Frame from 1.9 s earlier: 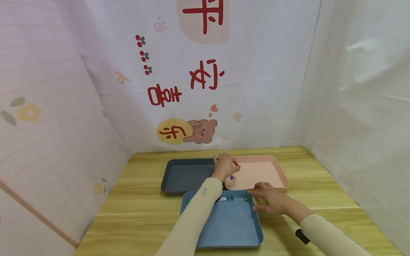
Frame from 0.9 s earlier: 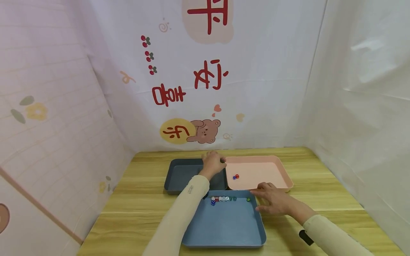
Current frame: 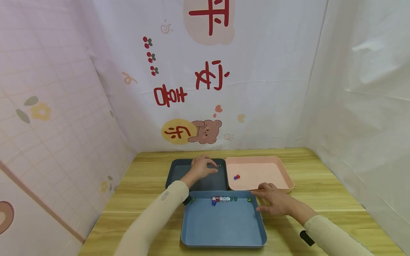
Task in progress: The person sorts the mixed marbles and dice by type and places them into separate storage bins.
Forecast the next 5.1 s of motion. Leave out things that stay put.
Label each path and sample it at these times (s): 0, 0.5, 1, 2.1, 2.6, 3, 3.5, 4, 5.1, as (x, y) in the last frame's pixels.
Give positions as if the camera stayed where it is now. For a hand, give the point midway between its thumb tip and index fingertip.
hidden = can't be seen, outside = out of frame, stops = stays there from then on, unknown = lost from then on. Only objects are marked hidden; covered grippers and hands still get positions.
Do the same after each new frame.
blue die: (214, 203) (214, 203) (214, 203) (214, 203) (214, 204) (214, 203) (217, 192) (224, 178) (245, 170)
left hand: (217, 170) (210, 176) (210, 190) (215, 206) (214, 207) (214, 206) (216, 196) (223, 181) (246, 172)

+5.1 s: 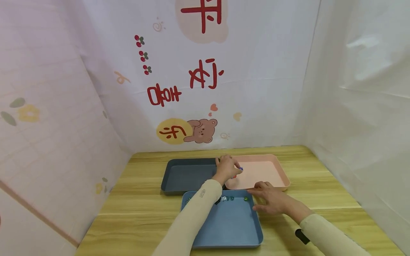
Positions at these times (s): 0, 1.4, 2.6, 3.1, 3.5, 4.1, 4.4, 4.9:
blue die: (241, 169) (245, 186) stops
left hand: (242, 172) (226, 167) (207, 181) (206, 191) (207, 197) (210, 201) (210, 203) (210, 204)

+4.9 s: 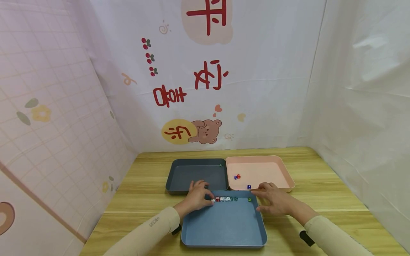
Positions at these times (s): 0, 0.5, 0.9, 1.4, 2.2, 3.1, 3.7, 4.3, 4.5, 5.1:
white die: (213, 201) (213, 200) (214, 196) (217, 186) (228, 174) (245, 171) (244, 178) (243, 185) stops
left hand: (214, 204) (214, 203) (215, 200) (217, 189) (230, 178) (246, 173) (249, 173) (240, 170) (239, 170) (232, 169)

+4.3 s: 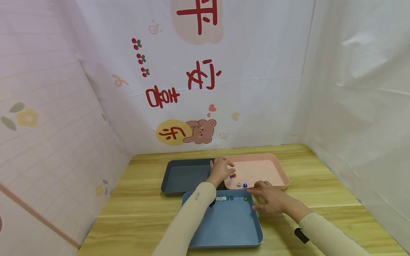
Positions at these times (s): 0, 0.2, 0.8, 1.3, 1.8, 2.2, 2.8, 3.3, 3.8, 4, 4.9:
left hand: (235, 169) (234, 169) (227, 168) (226, 173) (218, 179) (214, 186) (211, 192) (205, 196) (194, 198) (190, 200) (183, 207)

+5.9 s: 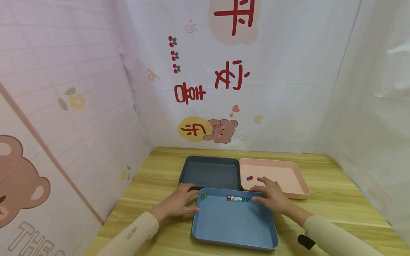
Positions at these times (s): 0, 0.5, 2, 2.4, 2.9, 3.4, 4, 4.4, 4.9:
green glass marble: (247, 200) (247, 200) (242, 180) (234, 169) (230, 168) (227, 171) hidden hidden hidden
right hand: (254, 197) (249, 200) (244, 182) (236, 171) (231, 170) (235, 164) (244, 167) (246, 173) (247, 186)

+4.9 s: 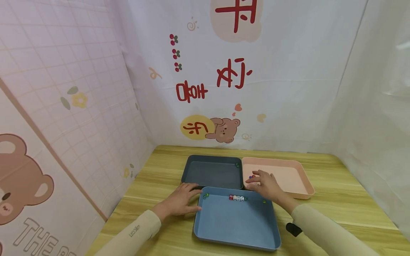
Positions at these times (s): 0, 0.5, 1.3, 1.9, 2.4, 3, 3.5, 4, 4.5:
teal glass marble: (245, 198) (245, 198) (245, 198) (245, 200) (245, 201) (241, 188) (232, 175) (230, 166) (227, 169)
right hand: (248, 186) (251, 198) (248, 202) (248, 204) (249, 204) (244, 192) (234, 177) (232, 168) (229, 170)

